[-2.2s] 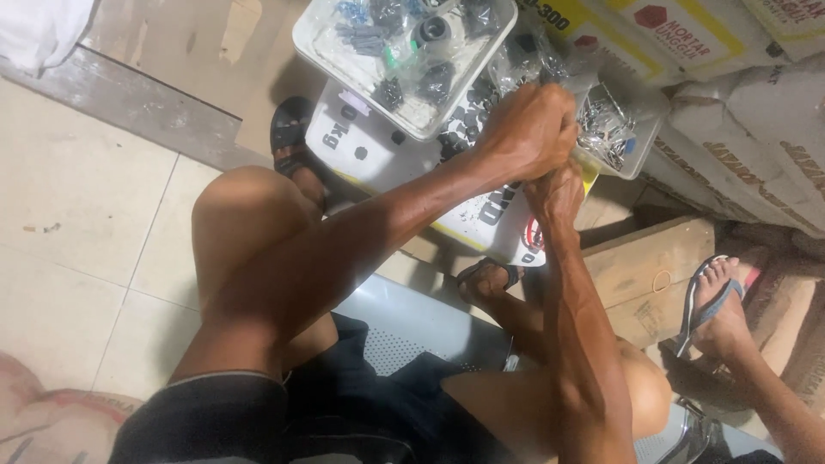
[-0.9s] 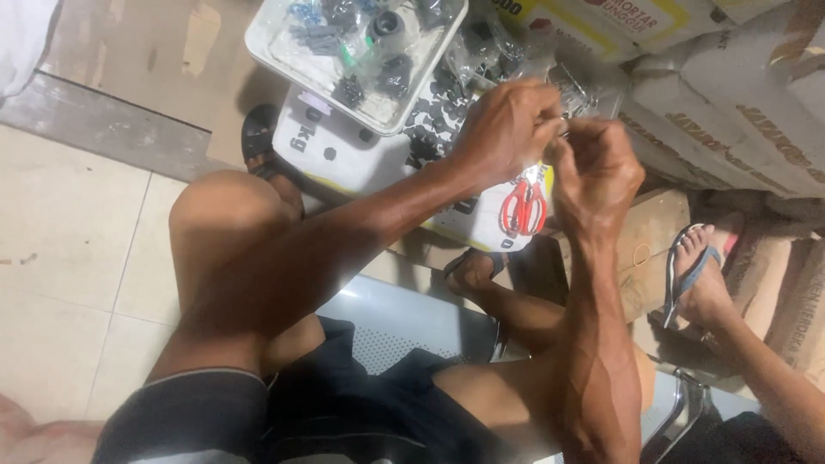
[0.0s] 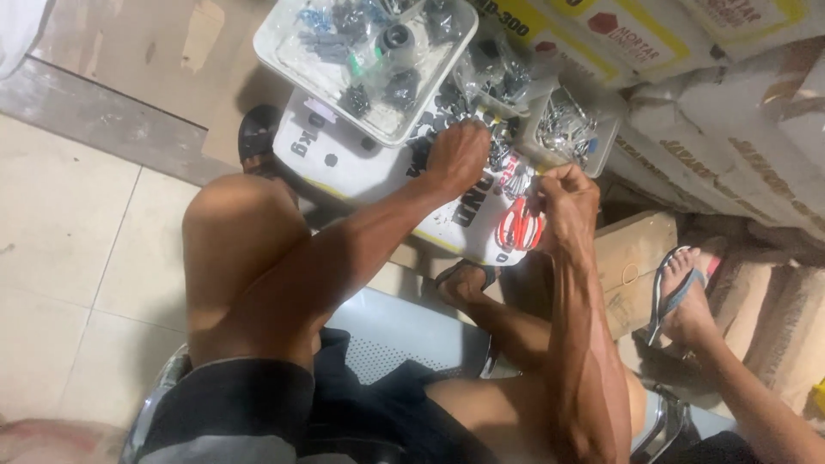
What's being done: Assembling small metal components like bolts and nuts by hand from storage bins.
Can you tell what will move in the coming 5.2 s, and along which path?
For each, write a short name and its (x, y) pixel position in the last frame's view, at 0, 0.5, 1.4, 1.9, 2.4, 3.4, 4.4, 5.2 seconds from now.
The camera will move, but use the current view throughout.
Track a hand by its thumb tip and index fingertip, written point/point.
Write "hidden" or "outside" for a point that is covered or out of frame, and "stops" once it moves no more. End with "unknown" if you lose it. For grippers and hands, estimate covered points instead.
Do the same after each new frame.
left hand: (473, 152)/(473, 143) (497, 150)/(495, 151) (509, 141)/(504, 143) (523, 141)/(520, 145) (540, 156)/(539, 165) (538, 138)/(542, 147) (517, 133)/(507, 142) (532, 153)/(539, 157)
right hand: (540, 184)/(542, 180) (508, 172)/(512, 168) (503, 176)/(507, 167) (501, 186)/(517, 169) (573, 185)/(585, 167) (561, 180)/(563, 169) (498, 177)/(509, 166) (588, 169)/(589, 155)

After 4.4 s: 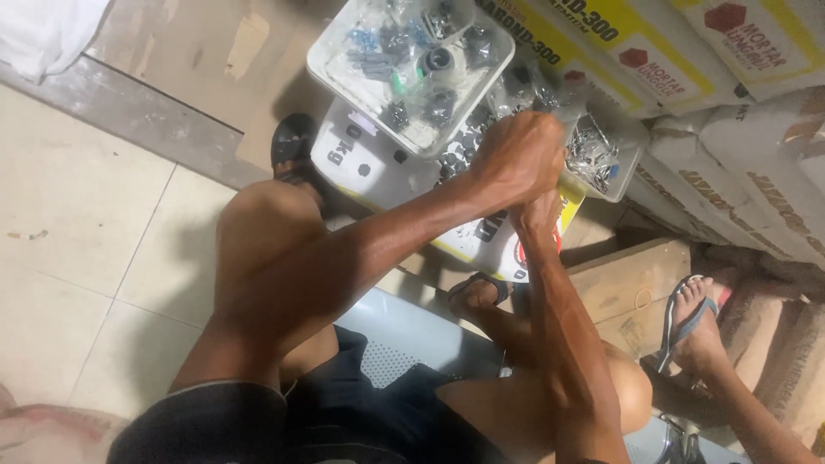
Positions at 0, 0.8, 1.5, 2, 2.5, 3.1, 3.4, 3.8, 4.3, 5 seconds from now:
small silver bolt: hidden (612, 186) (576, 179) (568, 199) hidden hidden hidden hidden hidden hidden
small silver bolt: hidden hidden hidden hidden hidden hidden hidden hidden (622, 178) (601, 200)
left hand: (556, 158)/(544, 165) (567, 178)/(574, 183) (557, 175)/(565, 177) (548, 186)/(544, 187) (536, 152)/(534, 151) (552, 150)/(549, 165) (556, 158)/(545, 166) (557, 170)/(549, 179) (578, 168)/(571, 191) (580, 182)/(578, 199)
right hand: (521, 197)/(533, 187) (623, 198)/(625, 185) (579, 194)/(580, 190) (562, 201)/(572, 196) (543, 200)/(551, 194) (517, 188)/(526, 183) (525, 187)/(532, 181) (551, 179)/(554, 174) (640, 182)/(637, 174) (601, 215)/(613, 201)

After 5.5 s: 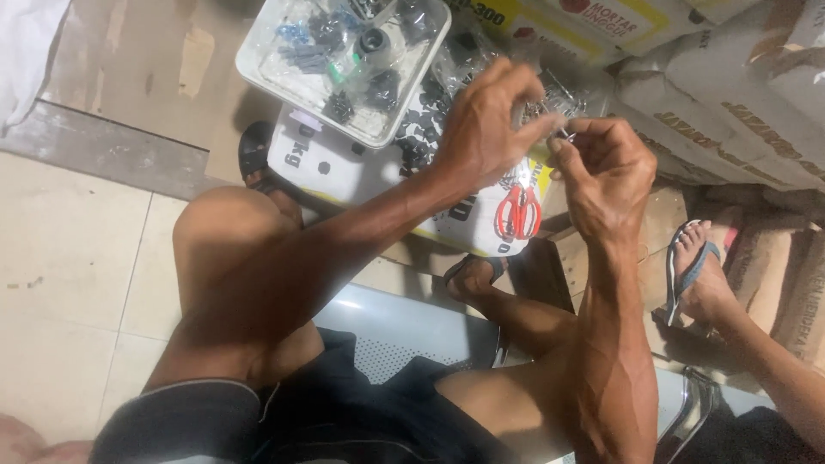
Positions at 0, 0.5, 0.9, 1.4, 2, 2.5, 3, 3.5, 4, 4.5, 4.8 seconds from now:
small silver bolt: (565, 134) (550, 164) hidden hidden hidden hidden hidden hidden hidden hidden hidden
small silver bolt: hidden hidden hidden hidden (530, 154) (541, 144) (549, 136) hidden hidden hidden hidden
left hand: (558, 117)/(532, 110) (473, 96)/(489, 103) (498, 73)/(511, 68) (501, 118)/(509, 110) (507, 147)/(508, 152) (521, 135)/(516, 148) (546, 125)/(541, 124) (484, 117)/(487, 108) (484, 129)/(483, 138) (495, 143)/(491, 141) (507, 150)/(500, 156)
right hand: (561, 140)/(569, 129) (551, 169)/(550, 165) (527, 173)/(519, 170) (486, 156)/(482, 147) (542, 170)/(535, 154) (557, 151)/(558, 139) (537, 141)/(548, 132) (518, 177)/(521, 175) (528, 166)/(523, 154) (517, 158)/(520, 154) (495, 155)/(504, 145)

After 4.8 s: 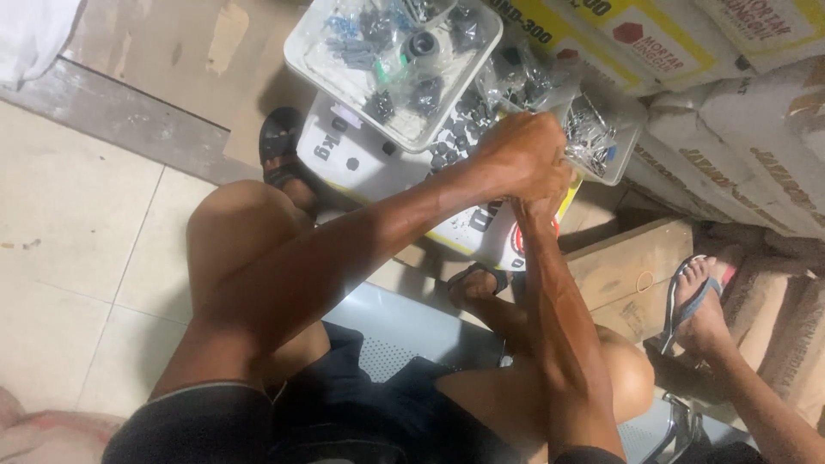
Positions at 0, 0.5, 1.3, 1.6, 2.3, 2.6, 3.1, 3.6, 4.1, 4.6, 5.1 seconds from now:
small silver bolt: hidden hidden hidden hidden hidden hidden hidden hidden hidden (599, 170) (578, 167)
left hand: (554, 173)/(543, 178) (544, 163)/(544, 157) (564, 163)/(565, 161) (570, 153)/(572, 164) (530, 142)/(532, 144) (547, 136)/(540, 140) (557, 135)/(543, 132) (548, 130)/(541, 132) (540, 152)/(536, 151) (572, 153)/(584, 157) (570, 167)/(557, 171)
right hand: (521, 171)/(530, 162) (542, 187)/(549, 174) (582, 177)/(581, 160) (590, 174)/(592, 172) (550, 194)/(550, 188) (560, 189)/(557, 180) (546, 180)/(546, 173) (509, 141)/(510, 137) (522, 160)/(522, 153) (616, 175)/(615, 164) (583, 178)/(589, 167)

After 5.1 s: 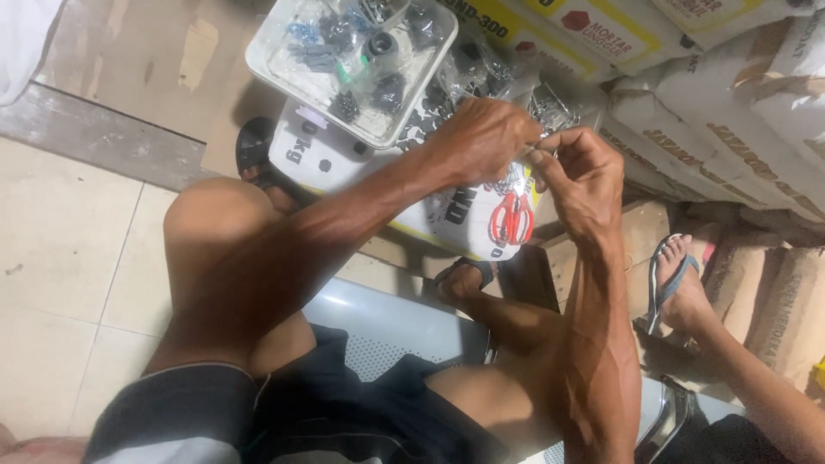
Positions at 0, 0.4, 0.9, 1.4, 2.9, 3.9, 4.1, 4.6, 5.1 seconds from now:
small silver bolt: (532, 147) (546, 137) (535, 150) (533, 140) hidden hidden hidden hidden hidden
small silver bolt: hidden hidden hidden hidden hidden (548, 151) (550, 149) (542, 134) (519, 155)
left hand: (527, 148)/(516, 154) (525, 135)/(526, 144) (518, 152)/(516, 160) (514, 137)/(509, 152) (476, 112)/(481, 107) (525, 153)/(532, 162) (521, 145)/(531, 157) (528, 121)/(541, 93) (508, 147)/(508, 151)
right hand: (536, 156)/(540, 145) (558, 144)/(558, 134) (542, 159)/(543, 149) (536, 150)/(546, 139) (515, 182)/(511, 172) (556, 153)/(559, 145) (558, 153)/(564, 145) (548, 134)/(556, 128) (507, 161)/(516, 149)

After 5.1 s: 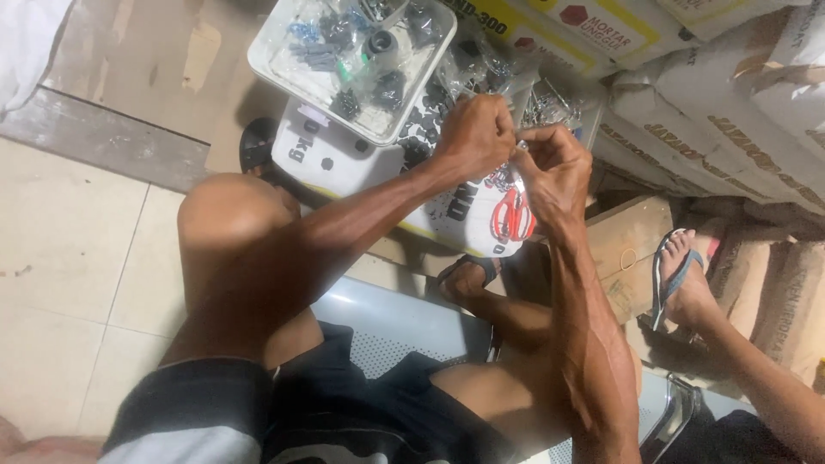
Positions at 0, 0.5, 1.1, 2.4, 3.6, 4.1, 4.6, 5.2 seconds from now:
small silver bolt: hidden hidden hidden hidden hidden hidden (512, 161) (522, 147)
left hand: (509, 137)/(509, 141) (457, 138)/(454, 129) (468, 139)/(479, 136) (507, 118)/(519, 113) (496, 122)/(487, 129) (440, 147)/(440, 143) (440, 139)/(438, 147) (474, 124)/(476, 130)
right hand: (508, 150)/(516, 138) (492, 184)/(490, 175) (491, 187)/(489, 183) (533, 144)/(533, 136) (487, 165)/(492, 157) (491, 176)/(488, 173) (516, 168)/(515, 158) (520, 171)/(527, 138)

